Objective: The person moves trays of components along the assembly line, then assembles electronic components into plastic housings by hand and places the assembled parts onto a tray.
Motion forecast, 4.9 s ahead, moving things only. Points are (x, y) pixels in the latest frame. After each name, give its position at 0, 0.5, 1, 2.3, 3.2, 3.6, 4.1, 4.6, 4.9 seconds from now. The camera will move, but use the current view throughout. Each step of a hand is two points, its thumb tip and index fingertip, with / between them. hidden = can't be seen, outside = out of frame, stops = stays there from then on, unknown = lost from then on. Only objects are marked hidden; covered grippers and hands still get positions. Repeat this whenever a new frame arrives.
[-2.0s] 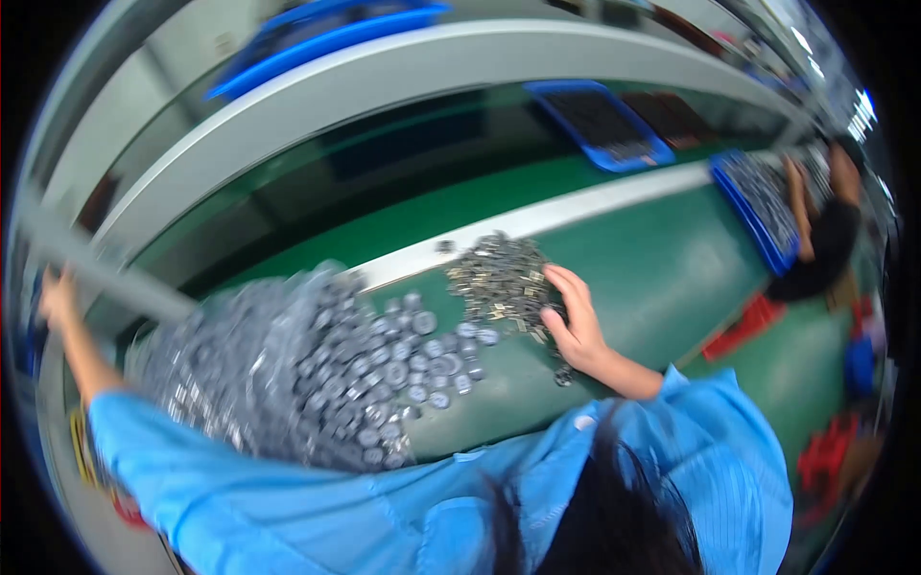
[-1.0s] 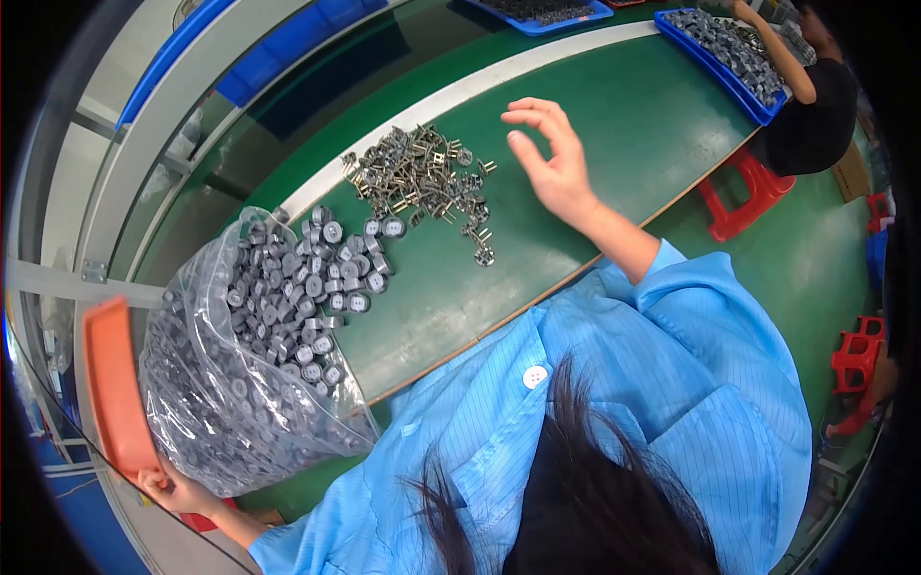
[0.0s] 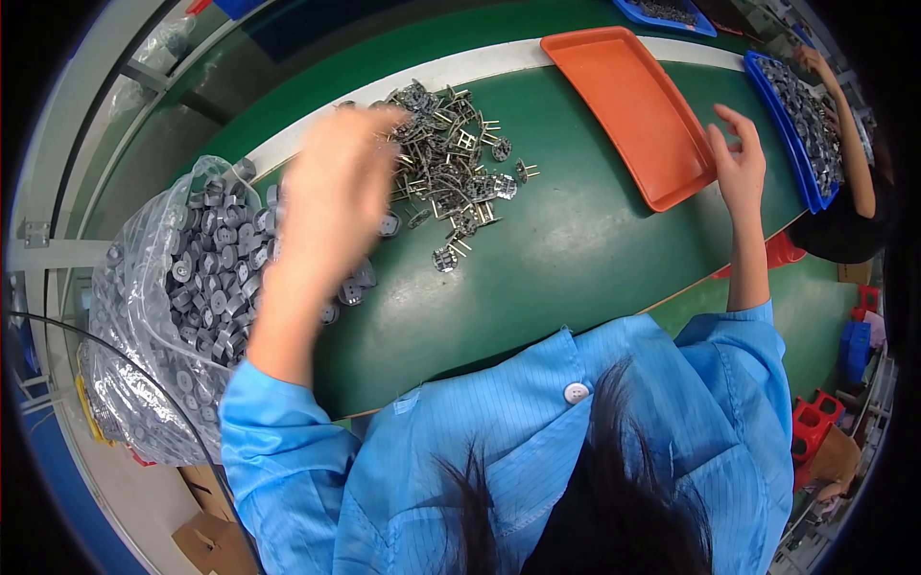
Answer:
orange plastic tray: (633, 115) (633, 108) (572, 76) (560, 87) stops
gray plastic housing: hidden (304, 146) (466, 107) (443, 121) (470, 94) (494, 15) (515, 33) stops
gray plastic housing: hidden hidden (439, 135) hidden (446, 101) (405, 88) (430, 94) (464, 134) (482, 139)
small circuit board with metal pins: (525, 171) (526, 132) hidden (473, 115) (470, 92) (492, 14) (514, 33) stops
small circuit board with metal pins: hidden hidden hidden hidden hidden hidden hidden (527, 168) (534, 186)
left hand: (388, 154)/(397, 126) (308, 147)/(310, 127) (441, 109)/(456, 92) (463, 126)/(470, 109) (434, 93)/(434, 93) (386, 73)/(395, 64) (405, 81)/(422, 72) (484, 153)/(472, 112) (493, 162)/(482, 119)
right hand: (712, 126)/(716, 106) (535, 151)/(522, 132) (559, 114)/(546, 91) (486, 117)/(491, 106) (495, 87)/(491, 70) (499, 13)/(507, 2) (514, 22)/(527, 15) (532, 178)/(535, 163) (548, 172)/(545, 155)

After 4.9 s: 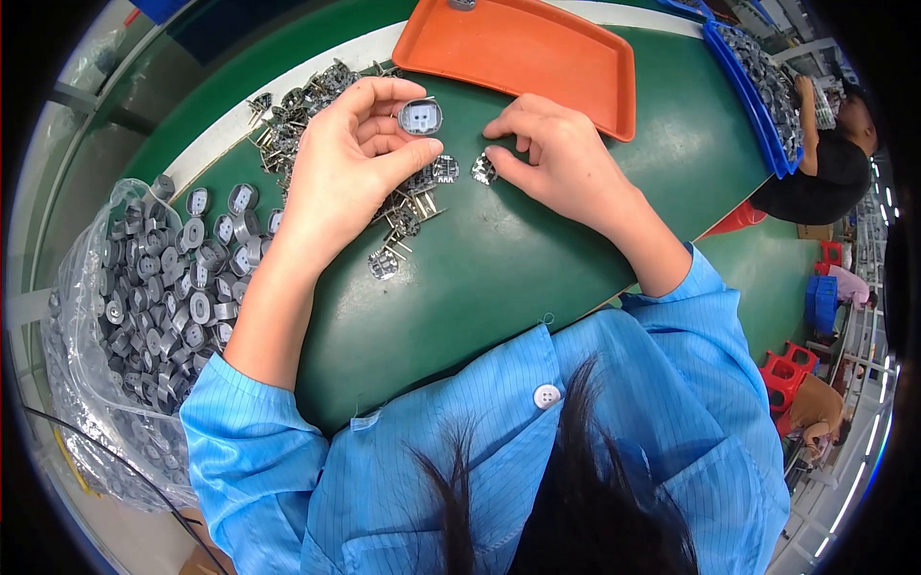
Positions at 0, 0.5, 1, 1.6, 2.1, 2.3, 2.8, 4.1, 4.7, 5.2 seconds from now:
gray plastic housing: (420, 116) (418, 119) (419, 119) (427, 76) (458, 9) (451, 11) (455, 21) stops
gray plastic housing: hidden hidden hidden hidden hidden hidden hidden (417, 153) (441, 152) (458, 46)
gray plastic housing: hidden hidden hidden hidden hidden hidden hidden (379, 165) (403, 154) (376, 110)
small circuit board with metal pins: (485, 168) (481, 176) (420, 117) (427, 76) (458, 8) (451, 10) (453, 19) stops
small circuit board with metal pins: hidden hidden hidden hidden hidden hidden hidden (438, 153) (445, 150) (458, 43)
left hand: (434, 144)/(420, 95) (430, 143)/(419, 100) (436, 138)/(421, 99) (420, 136)/(397, 50) (284, 148)/(261, 121) (268, 152)/(254, 127) (245, 195)/(230, 167) (427, 174)/(411, 128) (440, 159)/(428, 130) (375, 104)/(374, 89)
right hand: (499, 151)/(495, 132) (488, 173)/(481, 155) (429, 111)/(435, 97) (435, 77)/(439, 60) (451, 14)/(467, 6) (458, 8)/outside (523, 103)/(523, 86) (451, 141)/(457, 135) (453, 154)/(454, 133) (461, 45)/(468, 37)

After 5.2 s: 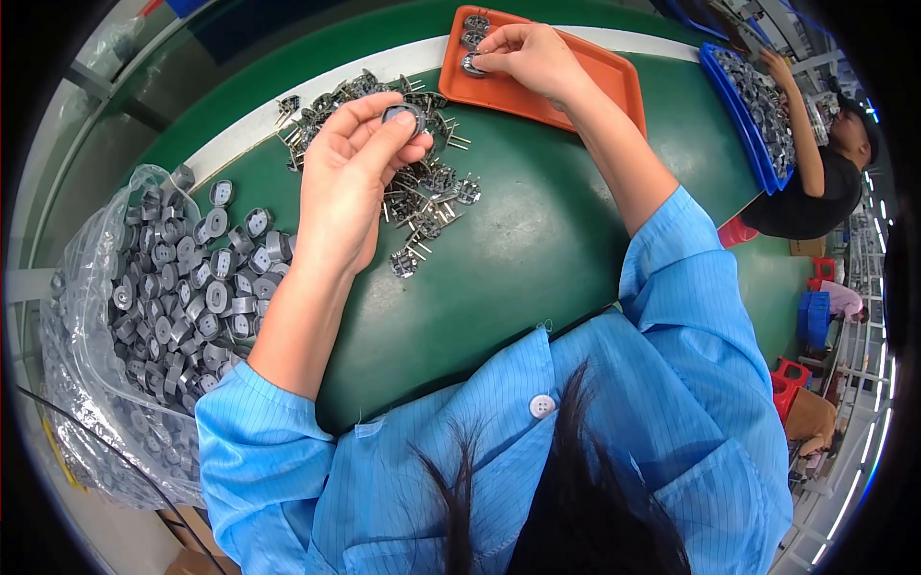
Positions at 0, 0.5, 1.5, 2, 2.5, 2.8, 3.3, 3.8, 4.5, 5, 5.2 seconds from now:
gray plastic housing: (473, 40) (473, 40) (473, 40) (473, 40) (473, 40) (473, 40) (473, 40) (473, 40) (473, 40) (492, 34) (486, 91)
gray plastic housing: (403, 119) (399, 115) (402, 121) (393, 120) (387, 123) (377, 129) hidden hidden hidden hidden hidden
small circuit board with metal pins: (473, 39) (473, 39) (473, 39) (473, 39) (473, 39) (472, 43) (448, 132) (506, 182) stops
left hand: (404, 114)/(400, 99) (404, 107)/(403, 93) (401, 114)/(402, 100) (392, 115)/(394, 100) (386, 118)/(388, 102) (375, 121)/(378, 104) (468, 176)/(431, 103) (431, 162)/(434, 142) (427, 160)/(430, 140) (428, 154)/(432, 136) (440, 143)/(429, 109)
right hand: (475, 64)/(482, 56) (470, 57)/(483, 42) (479, 37)/(480, 28) (494, 39)/(489, 29) (492, 43)/(481, 34) (485, 36)/(481, 29) (461, 129)/(458, 116) (520, 91)/(514, 78) (518, 50)/(513, 33) (509, 39)/(501, 33) (524, 101)/(505, 94)

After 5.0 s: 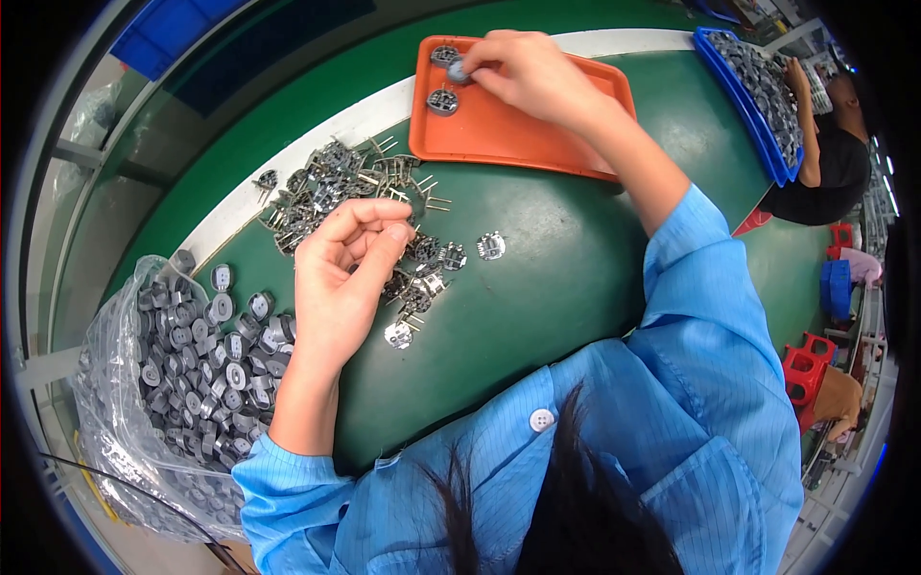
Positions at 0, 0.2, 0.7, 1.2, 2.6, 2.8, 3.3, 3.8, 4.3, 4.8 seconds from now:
gray plastic housing: (459, 70) (447, 169) (435, 230) (439, 265) (445, 250) (449, 254) (471, 63) (447, 69) (439, 83) (439, 83)
gray plastic housing: hidden hidden hidden hidden (394, 291) (399, 294) (385, 271) (377, 245) (376, 219) (420, 241)
small circuit board with metal pins: (491, 246) (491, 246) (491, 246) (491, 246) (447, 254) (451, 254) (471, 59) (447, 68) (438, 81) (438, 81)
small circuit board with metal pins: hidden hidden hidden hidden hidden hidden (450, 259) (450, 259) (450, 259) (489, 234)
left hand: (404, 232)/(406, 210) (412, 223)/(400, 179) (400, 214)/(416, 198) (440, 243)/(451, 228) (455, 264)/(446, 222) (460, 268)/(452, 228) (423, 262)/(398, 188) (419, 225)/(393, 183) (397, 226)/(374, 176) (435, 262)/(430, 202)
right hand: (481, 70)/(471, 64) (495, 161)/(471, 160) (441, 256)/(429, 202) (456, 274)/(438, 222) (454, 242)/(456, 225) (468, 249)/(465, 228) (466, 63)/(479, 56) (453, 65)/(469, 53) (462, 107)/(460, 84) (515, 216)/(524, 213)

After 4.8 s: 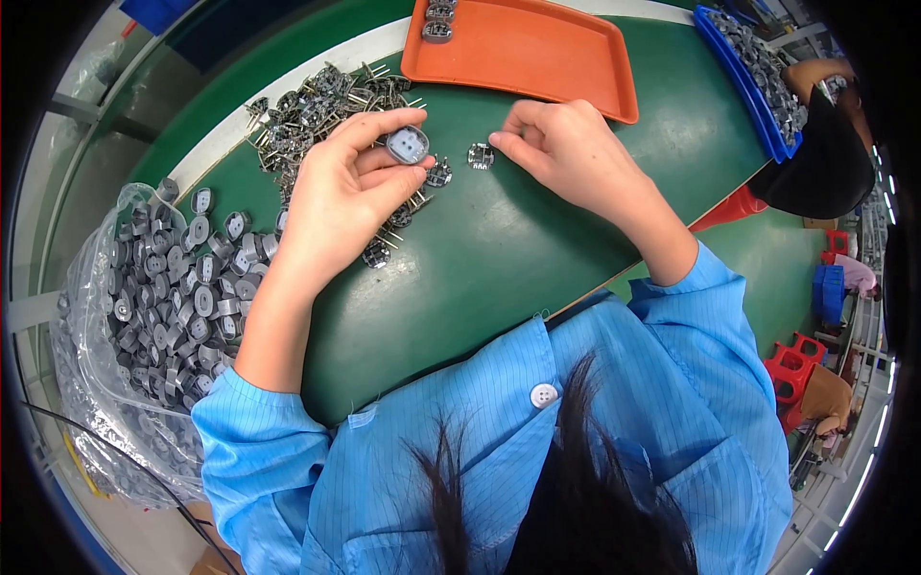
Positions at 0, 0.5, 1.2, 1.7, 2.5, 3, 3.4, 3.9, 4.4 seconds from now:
gray plastic housing: (407, 145) (412, 148) (400, 157) (420, 159) (446, 166) (438, 45) (445, 42) (432, 43) (432, 43)
gray plastic housing: hidden hidden hidden hidden hidden hidden (322, 225) (332, 221) (421, 149)
gray plastic housing: hidden hidden hidden hidden hidden hidden (292, 216) (304, 236) (378, 161)
small circuit board with metal pins: (481, 155) (438, 146) (444, 144) (424, 159) (446, 164) (437, 42) (444, 39) (432, 42) (432, 42)
small circuit board with metal pins: hidden hidden hidden hidden hidden hidden (441, 170) (440, 170) (466, 145)
left hand: (422, 174)/(421, 117) (437, 169)/(412, 126) (437, 173)/(429, 98) (440, 175)/(400, 67) (451, 179)/(433, 70) (422, 155)/(374, 46) (246, 227)/(248, 189) (318, 242)/(308, 214) (405, 170)/(400, 136)
right hand: (509, 145)/(518, 143) (440, 134)/(443, 128) (453, 131)/(445, 132) (438, 155)/(445, 140) (455, 159)/(461, 140) (443, 44)/(454, 36) (450, 39)/(461, 34) (462, 180)/(451, 144) (468, 133)/(459, 123)

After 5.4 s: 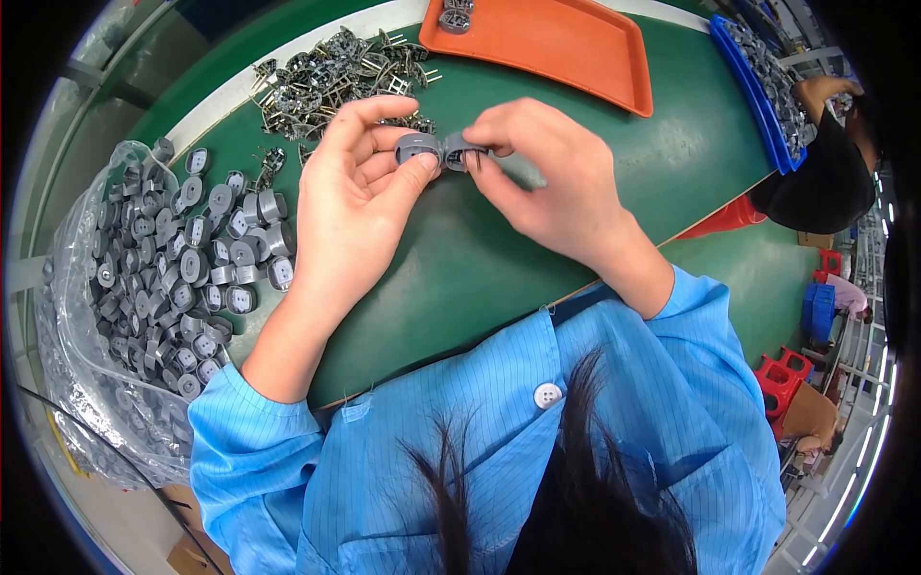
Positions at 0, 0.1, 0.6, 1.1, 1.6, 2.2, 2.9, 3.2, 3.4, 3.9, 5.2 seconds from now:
gray plastic housing: (460, 152) (461, 112) (457, 40) stops
gray plastic housing: (419, 152) (410, 134) (359, 109) (372, 109) (421, 113) (428, 124) (447, 135) (452, 149) (463, 126) outside hidden
small circuit board with metal pins: (465, 157) (467, 118) (457, 39) stops
small circuit board with metal pins: hidden hidden hidden (433, 138) (490, 118) (476, 140) (450, 134) (453, 147) (465, 124) outside hidden
left hand: (430, 155)/(422, 114) (417, 141)/(403, 107) (362, 110)/(350, 78) (384, 122)/(372, 88) (443, 135)/(427, 83) (442, 147)/(423, 100) (457, 160)/(443, 113) (455, 169)/(450, 129) (442, 165)/(442, 116) (243, 198)/(241, 164) (244, 161)/(248, 130)
right hand: (478, 152)/(479, 136) (479, 119)/(483, 103) (460, 41)/(476, 35) (449, 143)/(449, 125) (498, 109)/(510, 110) (484, 139)/(480, 124) (462, 127)/(469, 107) (461, 147)/(463, 131) (473, 114)/(479, 98) outside (514, 135)/(506, 109)

